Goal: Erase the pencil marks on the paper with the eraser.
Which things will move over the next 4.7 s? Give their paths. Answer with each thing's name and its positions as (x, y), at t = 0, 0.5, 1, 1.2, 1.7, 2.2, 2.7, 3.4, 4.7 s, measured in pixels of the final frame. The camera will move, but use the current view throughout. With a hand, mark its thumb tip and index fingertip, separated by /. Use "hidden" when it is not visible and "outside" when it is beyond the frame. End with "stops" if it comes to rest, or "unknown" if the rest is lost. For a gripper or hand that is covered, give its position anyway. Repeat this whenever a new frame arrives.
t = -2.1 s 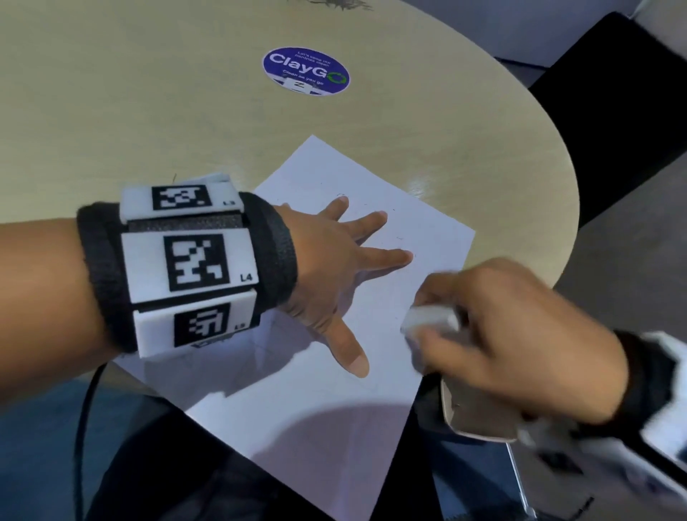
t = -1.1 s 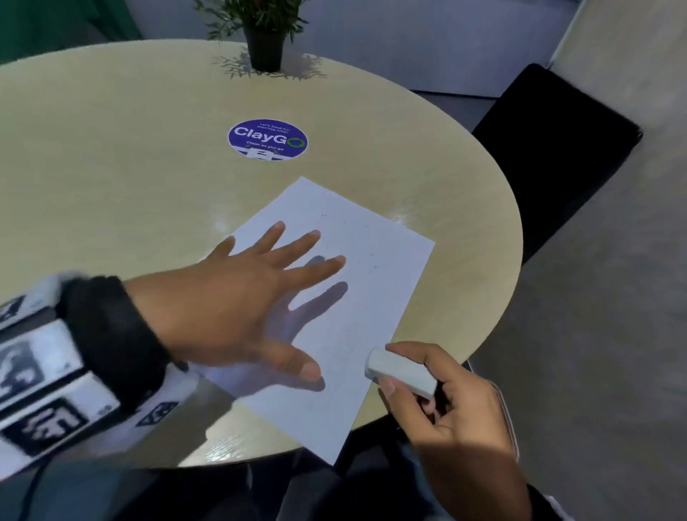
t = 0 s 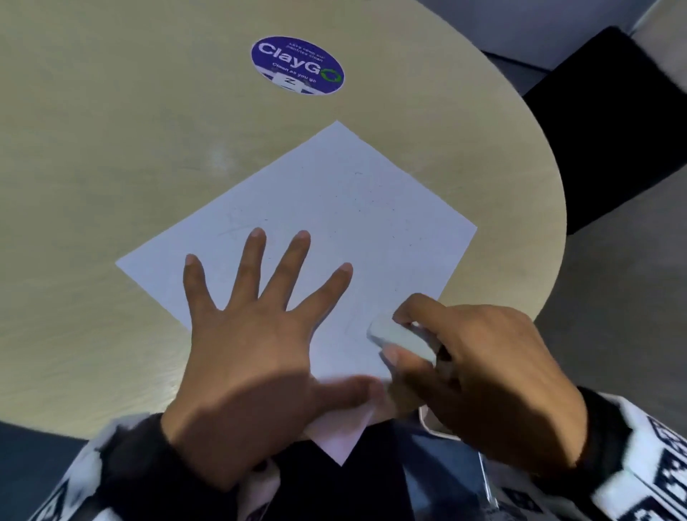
white eraser: (403, 338) (403, 344) (401, 337) (407, 317) (403, 315) (393, 308) (385, 304) (358, 346) (332, 366)
left hand: (389, 380)/(350, 276) (383, 396)/(341, 294) (389, 398)/(351, 253) (389, 398)/(350, 255) (389, 398)/(348, 255) (390, 396)/(349, 254) (389, 396)/(348, 253) (392, 392)/(355, 250) (346, 372)/(287, 266)
right hand: (387, 351)/(404, 341) (386, 350)/(406, 352) (382, 343)/(405, 349) (389, 328)/(398, 333) (386, 330)/(400, 334) (376, 324)/(393, 329) (364, 319)/(380, 322) (345, 353)/(369, 356) (313, 370)/(330, 350)

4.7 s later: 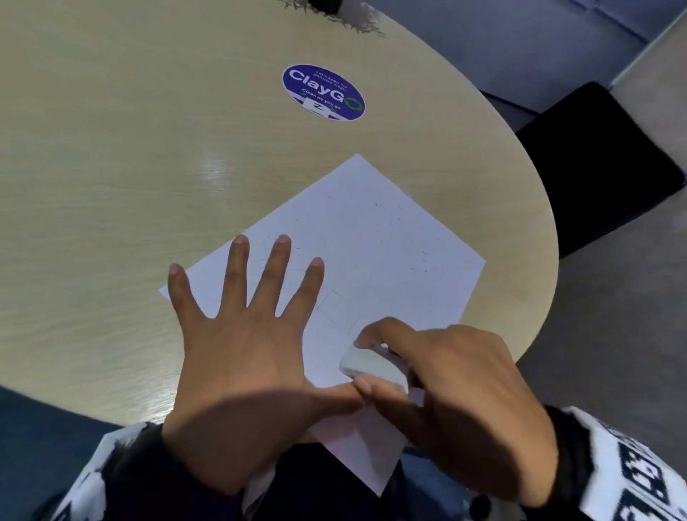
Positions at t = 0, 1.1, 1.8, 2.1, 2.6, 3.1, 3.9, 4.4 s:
white eraser: (375, 367) (404, 294) (371, 338) (373, 350) (366, 339) (357, 335) (353, 318) (351, 321)
left hand: (383, 375)/(317, 276) (374, 362)/(316, 296) (376, 370)/(318, 287) (376, 370)/(319, 285) (375, 372)/(310, 281) (372, 369)/(302, 279) (368, 370)/(304, 278) (372, 376)/(305, 282)
right hand: (362, 369)/(368, 354) (389, 297)/(393, 288) (366, 343)/(364, 331) (367, 348)/(366, 344) (357, 339)/(357, 328) (346, 338)/(347, 326) (340, 320)/(343, 312) (338, 323)/(338, 317)

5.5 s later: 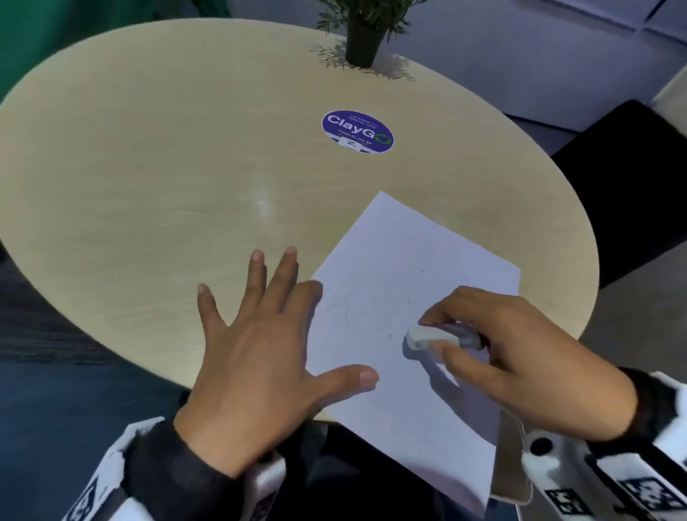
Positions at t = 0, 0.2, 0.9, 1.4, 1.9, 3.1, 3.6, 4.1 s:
white eraser: (438, 338) (401, 311) (369, 328) (365, 325) (355, 320) (361, 284) (347, 301) (365, 310)
left hand: (383, 376)/(325, 278) (381, 384)/(334, 251) (372, 365)/(324, 289) (372, 366)/(329, 273) (371, 367)/(329, 251) (372, 375)/(328, 252) (374, 371)/(328, 253) (365, 368)/(329, 285)
right hand: (433, 345)/(420, 340) (394, 314)/(395, 309) (352, 330)/(366, 325) (349, 328)/(365, 328) (340, 323)/(352, 323) (341, 291)/(357, 297) (329, 306)/(341, 313) (356, 308)/(345, 301)

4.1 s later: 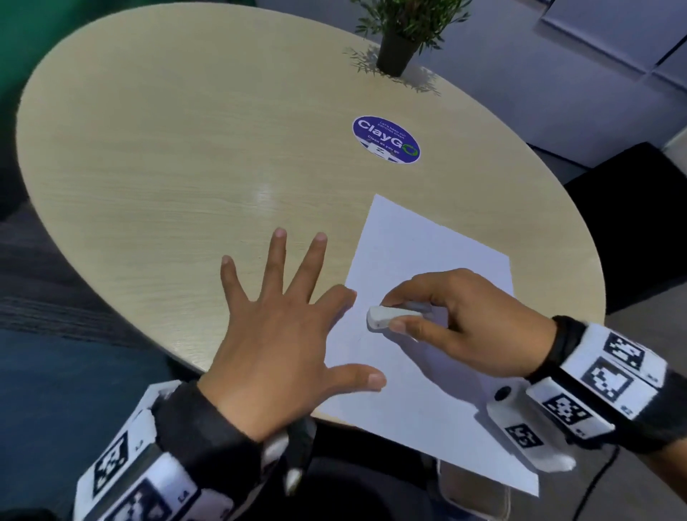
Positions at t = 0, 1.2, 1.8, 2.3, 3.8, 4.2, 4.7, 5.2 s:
white eraser: (395, 319) (378, 300) (484, 386) (480, 410) (402, 340) (411, 318) (404, 336) (407, 331)
white sheet of paper: (425, 328) (422, 329) (429, 313) (452, 286) (412, 292) stops
left hand: (395, 377)/(356, 289) (384, 390)/(364, 269) (392, 366)/(344, 308) (400, 376)/(377, 289) (390, 375)/(377, 271) (383, 371)/(381, 285) (388, 385)/(383, 281) (391, 388)/(383, 281)
right hand: (388, 316)/(373, 307) (361, 306)/(362, 309) (472, 388)/(464, 372) (478, 416)/(457, 390) (386, 349)/(389, 338) (399, 321)/(400, 310) (399, 343)/(398, 332) (398, 349)/(404, 338)

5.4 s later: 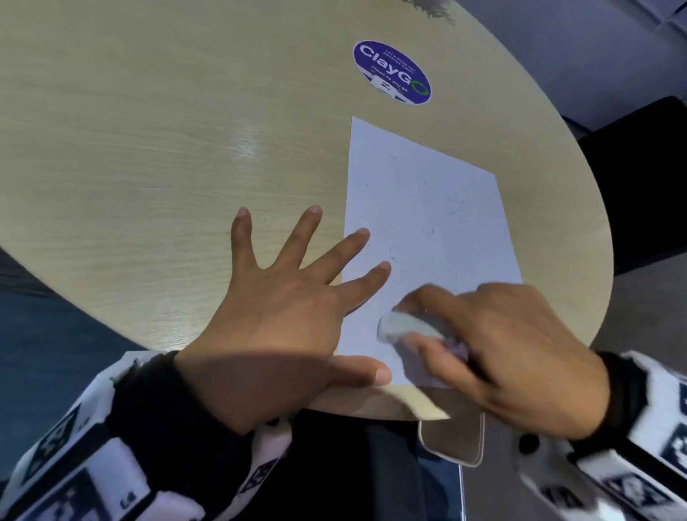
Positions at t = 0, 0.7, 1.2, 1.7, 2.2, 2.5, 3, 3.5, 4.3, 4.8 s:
white eraser: (412, 331) (395, 333) (396, 344) (415, 359) (419, 357) (459, 312) (487, 367) (478, 358) (455, 399) (468, 398)
white sheet of paper: (428, 250) (428, 250) (428, 250) (428, 250) (428, 250) (415, 250) (405, 253) stops
left hand: (403, 375)/(393, 250) (392, 375)/(392, 250) (391, 380)/(392, 252) (394, 386)/(393, 256) (393, 384)/(397, 256) (411, 390)/(359, 307) (460, 409)/(456, 291) (455, 397)/(411, 313) (464, 400)/(446, 278) (457, 404)/(441, 267)
right hand: (408, 336)/(407, 327) (386, 342)/(389, 326) (391, 347)/(394, 342) (409, 367)/(423, 360) (413, 366)/(429, 365) (462, 308)/(444, 307) (473, 370)/(460, 359) (457, 360)/(453, 355) (455, 382)/(439, 360) (466, 389)/(449, 372)

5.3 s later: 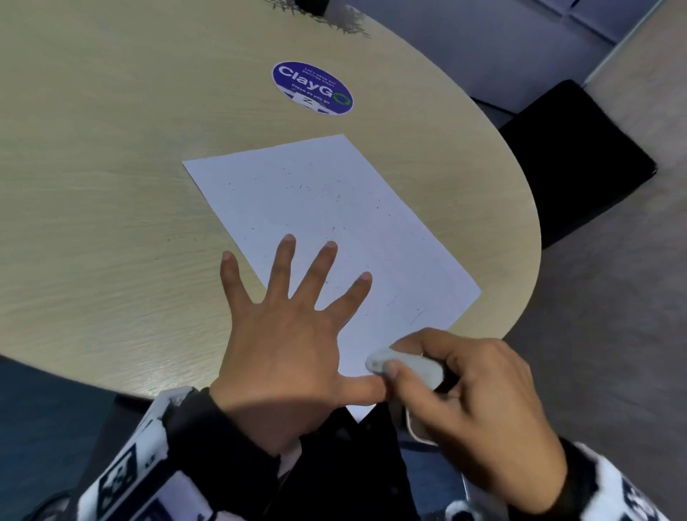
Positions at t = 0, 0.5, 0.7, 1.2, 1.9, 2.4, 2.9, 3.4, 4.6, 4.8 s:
white eraser: (406, 367) (447, 345) (459, 335) (375, 314) (381, 295) (394, 292) (405, 296) (415, 285) (378, 319) (403, 304)
white sheet of paper: (331, 248) (332, 240) (341, 235) (316, 225) stops
left hand: (401, 384)/(374, 259) (335, 355)/(299, 284) (385, 355)/(342, 247) (375, 332)/(341, 279) (375, 329)/(345, 264) (378, 336)/(345, 277) (381, 339)/(342, 279) (381, 345)/(342, 281) (379, 331)/(346, 287) (388, 337)/(346, 286)
right hand: (394, 367)/(394, 363) (455, 348)/(426, 324) (463, 341)/(436, 318) (364, 304)/(359, 299) (362, 290)/(375, 298) (369, 286)/(380, 291) (385, 297)/(395, 300) (392, 283)/(401, 292) (366, 314)/(375, 314) (380, 291)/(388, 295)

